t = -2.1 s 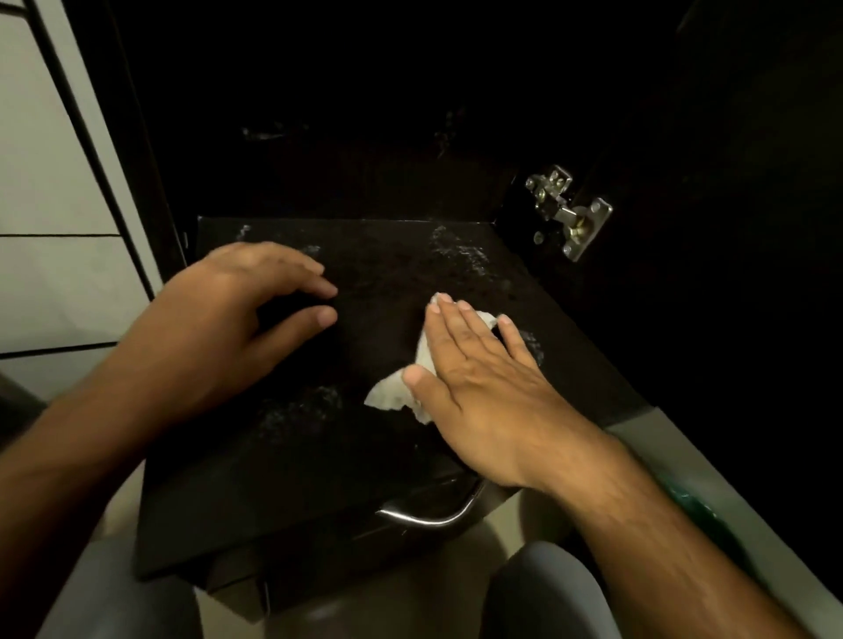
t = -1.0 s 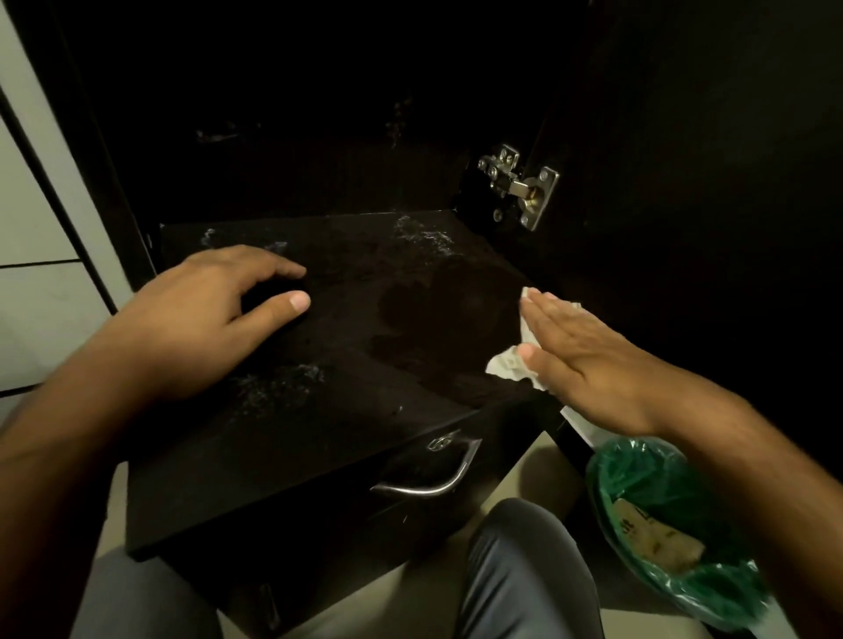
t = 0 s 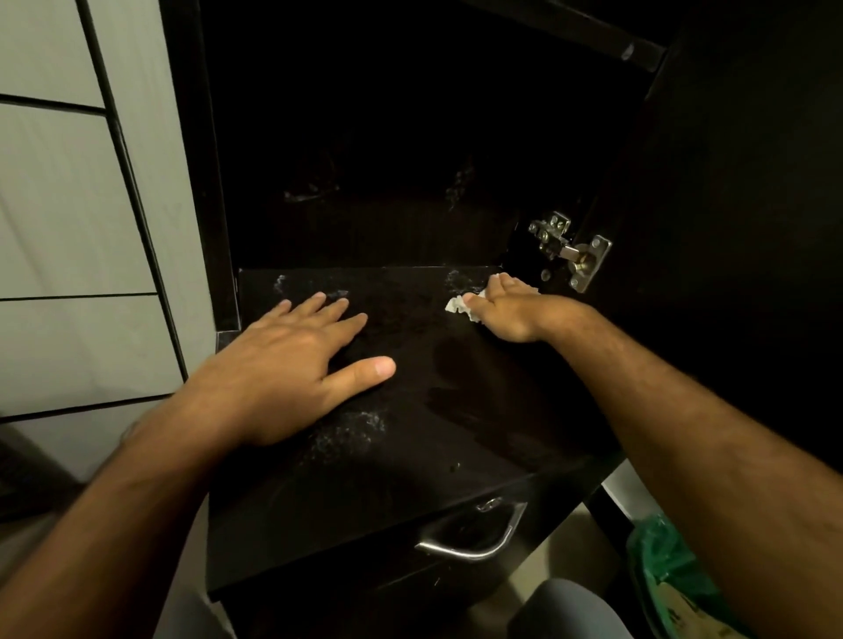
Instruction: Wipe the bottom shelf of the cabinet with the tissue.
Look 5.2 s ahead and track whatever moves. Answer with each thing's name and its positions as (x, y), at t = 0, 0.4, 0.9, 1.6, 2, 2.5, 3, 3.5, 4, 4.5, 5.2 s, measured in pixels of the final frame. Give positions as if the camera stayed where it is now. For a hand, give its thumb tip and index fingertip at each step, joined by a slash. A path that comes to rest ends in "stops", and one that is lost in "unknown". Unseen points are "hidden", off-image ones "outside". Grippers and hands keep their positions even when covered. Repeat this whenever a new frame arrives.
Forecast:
white tissue: (462, 304) (448, 286) (452, 327) (478, 327) (496, 362) (528, 417) (559, 429) (594, 462) (541, 478) (452, 425) (368, 520)
left hand: (391, 360)/(375, 304) (393, 359)/(377, 303) (390, 352)/(375, 293) (384, 359)/(370, 292) (389, 359)/(368, 295) (388, 357)/(366, 297) (384, 355)/(364, 297) (378, 354)/(363, 298) (347, 312)/(345, 273) (209, 249)/(179, 200) (235, 248)/(141, 138)
right hand: (465, 294)/(493, 278) (455, 279)/(485, 270) (452, 316)/(457, 285) (479, 317)/(494, 290) (494, 355)/(498, 313) (526, 410)/(519, 351) (560, 419)/(555, 361) (591, 432)/(602, 377) (522, 435)/(513, 365) (428, 394)/(432, 336) (344, 535)/(321, 411)

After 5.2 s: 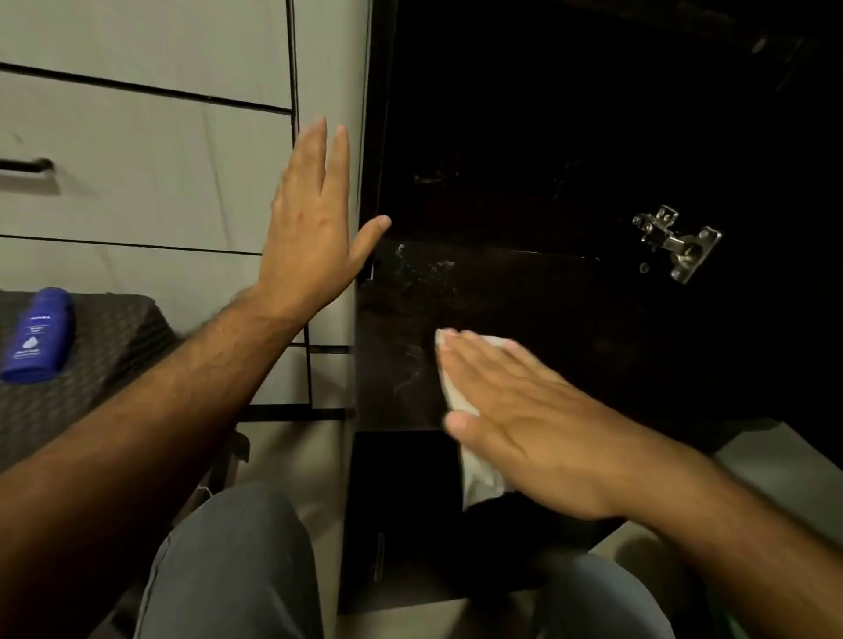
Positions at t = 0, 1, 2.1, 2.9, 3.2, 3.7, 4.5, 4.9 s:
white tissue: (468, 416) (453, 377) (365, 396) (368, 339) (429, 314) (457, 296) (536, 288) (487, 275)
left hand: (382, 212)/(334, 127) (381, 221)/(350, 152) (382, 225)/(351, 157) (364, 188)/(334, 136) (368, 189)/(334, 152) (382, 226)/(341, 201) (490, 254)/(427, 239) (516, 265)/(461, 253)
right hand: (453, 414)/(437, 336) (430, 360)/(434, 307) (337, 384)/(345, 316) (353, 320)/(351, 274) (418, 311)/(425, 272) (446, 293)/(456, 259) (526, 281)/(533, 257) (482, 276)/(473, 246)

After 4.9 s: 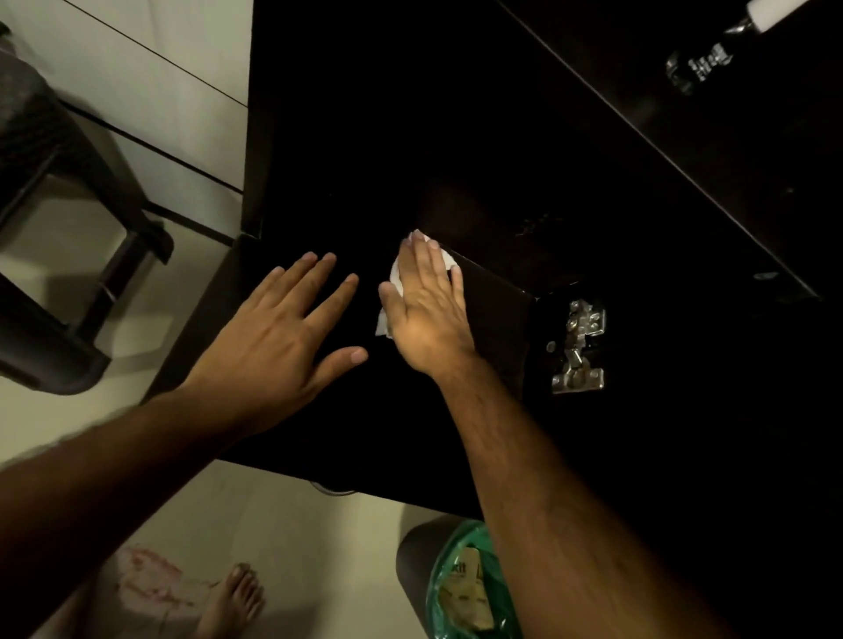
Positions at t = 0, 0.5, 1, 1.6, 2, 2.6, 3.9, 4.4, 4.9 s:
white tissue: (398, 278) (447, 294) (399, 243) (340, 223) (310, 210) (296, 221) hidden (270, 134) (308, 117)
left hand: (361, 346)/(352, 270) (324, 338)/(317, 260) (249, 318)/(244, 234) (204, 320)/(198, 224) (206, 341)/(209, 248) (195, 329)/(193, 249) (212, 344)/(209, 255) (224, 343)/(222, 245) (256, 350)/(254, 253)
right hand: (387, 280)/(407, 234) (447, 280)/(486, 261) (363, 252)/(417, 234) (327, 249)/(361, 201) (283, 239)/(302, 185) (279, 253)/(301, 192) unknown

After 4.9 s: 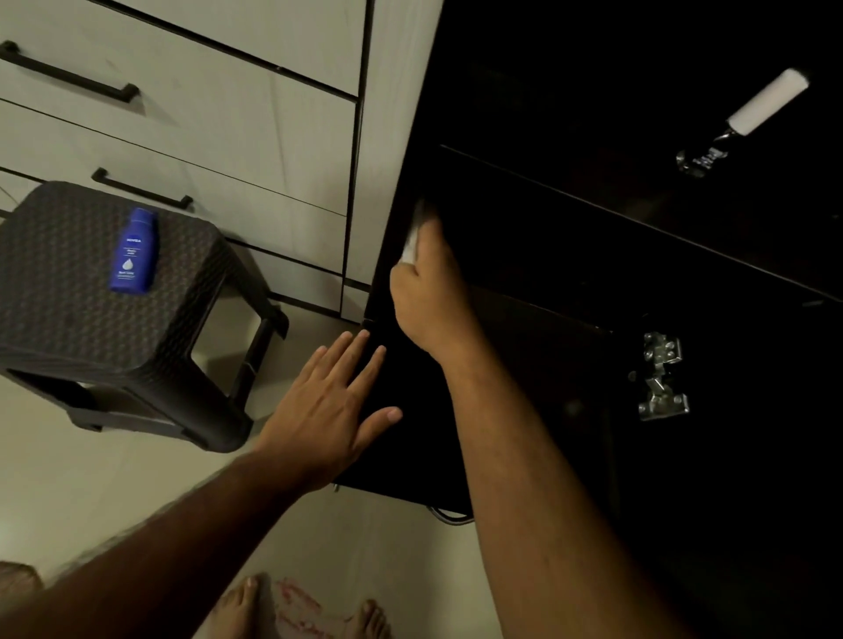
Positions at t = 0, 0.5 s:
white tissue: (412, 241) (471, 298)
left hand: (398, 407)/(382, 336) (422, 417)/(406, 345)
right hand: (397, 264)/(413, 199) (476, 320)/(460, 313)

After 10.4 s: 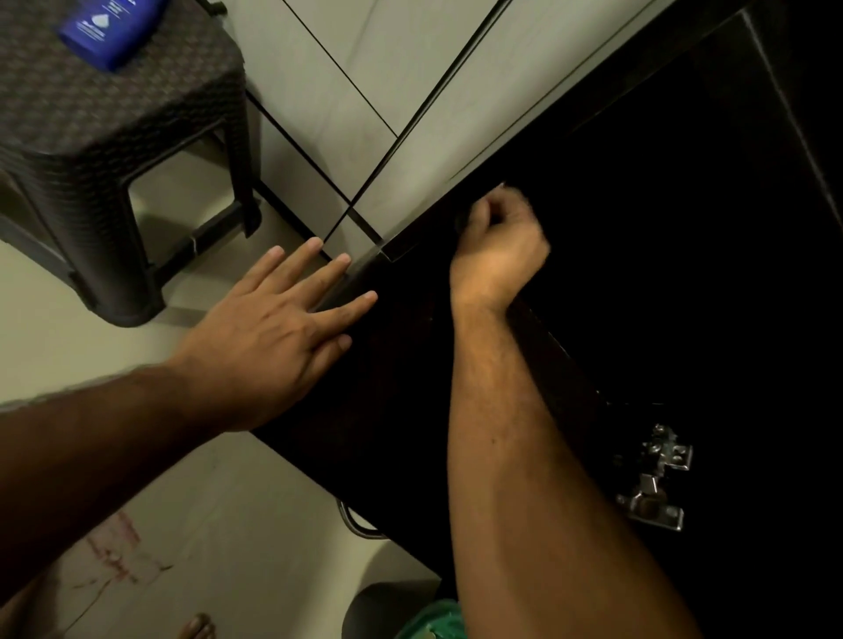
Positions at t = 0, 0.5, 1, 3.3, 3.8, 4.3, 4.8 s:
white tissue: (498, 188) (509, 177) (521, 165) (635, 490) outside hidden hidden
left hand: (350, 333)/(378, 283) (354, 333)/(381, 284) (353, 333)/(376, 287) (394, 512)/(422, 410) outside/(558, 583) unknown

